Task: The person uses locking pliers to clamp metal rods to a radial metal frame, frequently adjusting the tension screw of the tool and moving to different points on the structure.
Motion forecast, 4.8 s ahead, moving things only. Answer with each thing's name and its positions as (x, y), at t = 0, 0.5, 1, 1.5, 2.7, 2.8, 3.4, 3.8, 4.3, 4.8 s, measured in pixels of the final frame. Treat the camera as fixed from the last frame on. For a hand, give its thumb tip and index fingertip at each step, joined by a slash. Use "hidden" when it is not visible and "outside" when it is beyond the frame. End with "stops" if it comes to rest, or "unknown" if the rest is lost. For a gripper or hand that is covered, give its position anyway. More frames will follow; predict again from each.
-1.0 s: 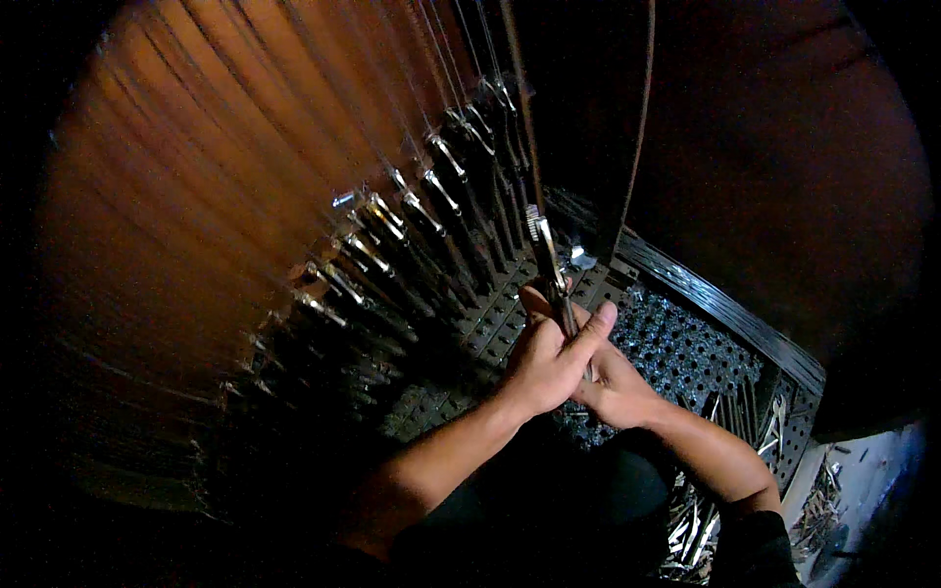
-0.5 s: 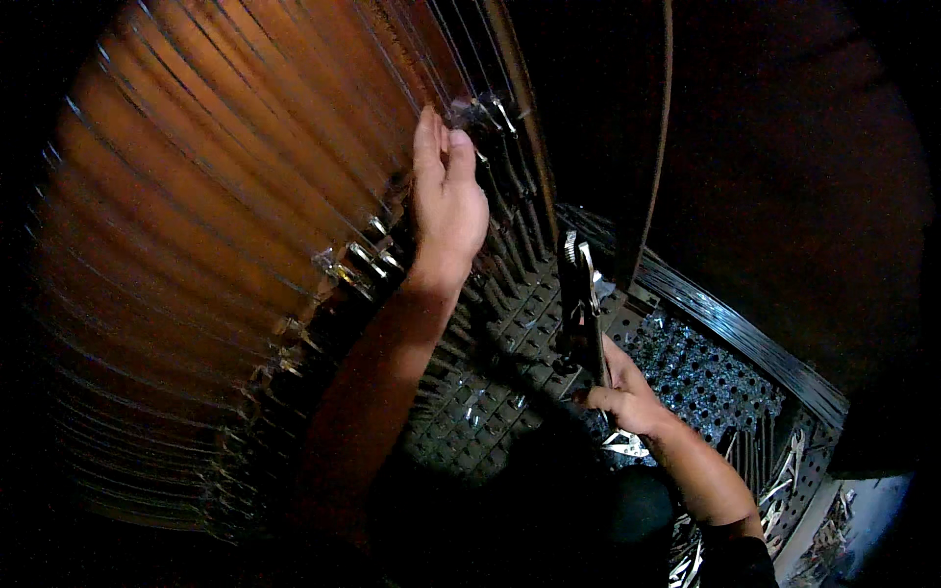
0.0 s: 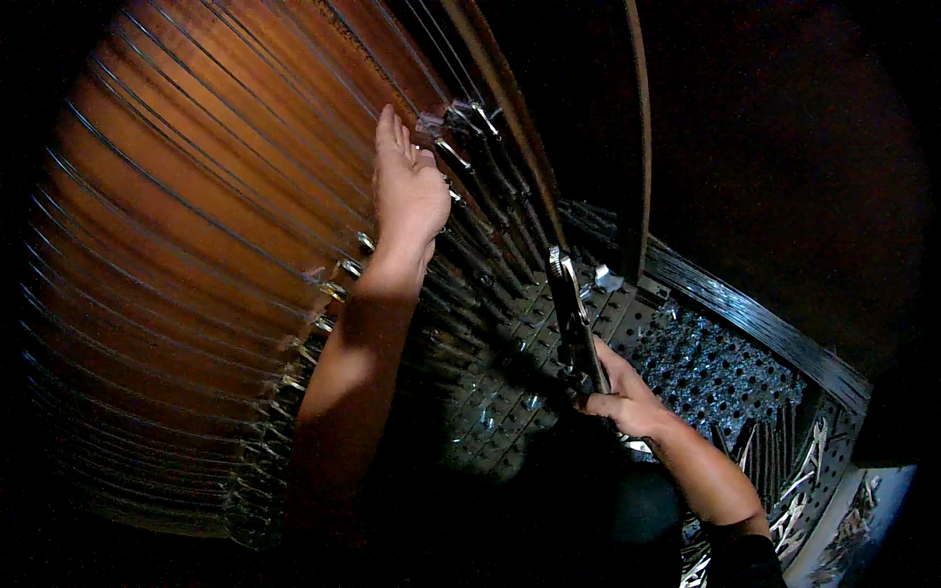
metal locking pliers: (575, 326) (580, 329) (587, 328) (585, 331) (529, 249) (526, 244) (528, 249) hidden hidden hidden
thin metal rod: hidden hidden (416, 37) (420, 40) (419, 78) (417, 78) (428, 96) (417, 81) (425, 74) (425, 74)
left hand: (422, 152)/(386, 111) (420, 164)/(399, 109) (449, 143)/(419, 95) (481, 142)/(461, 89) (468, 143)/(477, 150) (469, 149)/(477, 154) (466, 160)/(474, 162) (471, 163)/(478, 165) (538, 262)/(509, 209) (551, 269)/(528, 243)
right hand: (584, 406)/(570, 329) (590, 413)/(573, 339) (594, 411)/(580, 337) (593, 415)/(579, 341) (543, 324)/(544, 264) (537, 318)/(538, 259) (534, 324)/(529, 263) (526, 317)/(527, 270) (527, 311)/(526, 267) (524, 276)/(524, 269)

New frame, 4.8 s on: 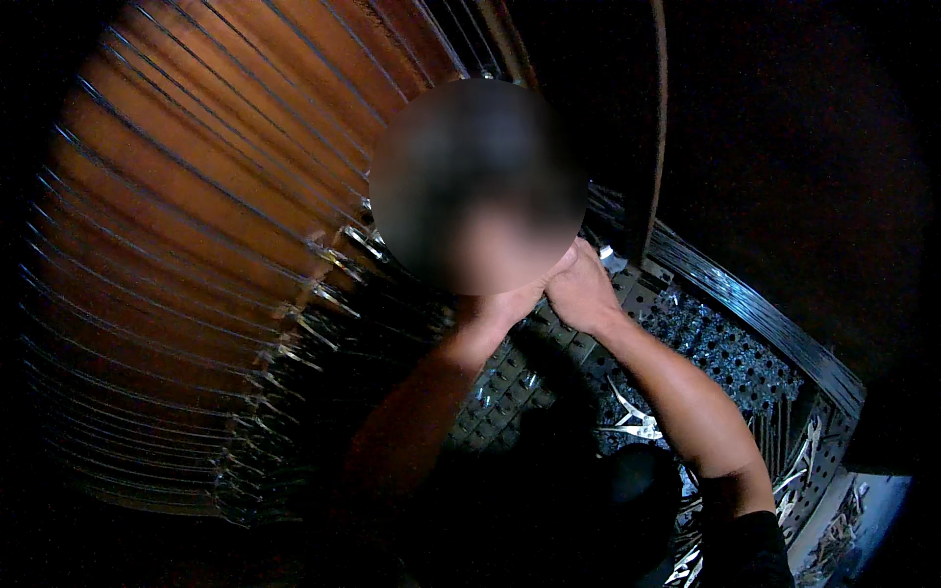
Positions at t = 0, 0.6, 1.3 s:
metal locking pliers: hidden (528, 193) (548, 295)
left hand: (563, 242)/(540, 214) (537, 234)/(522, 221) (553, 228)/(534, 221)
right hand: (534, 249)/(533, 242) (513, 255)/(517, 246) (577, 285)/(580, 260)

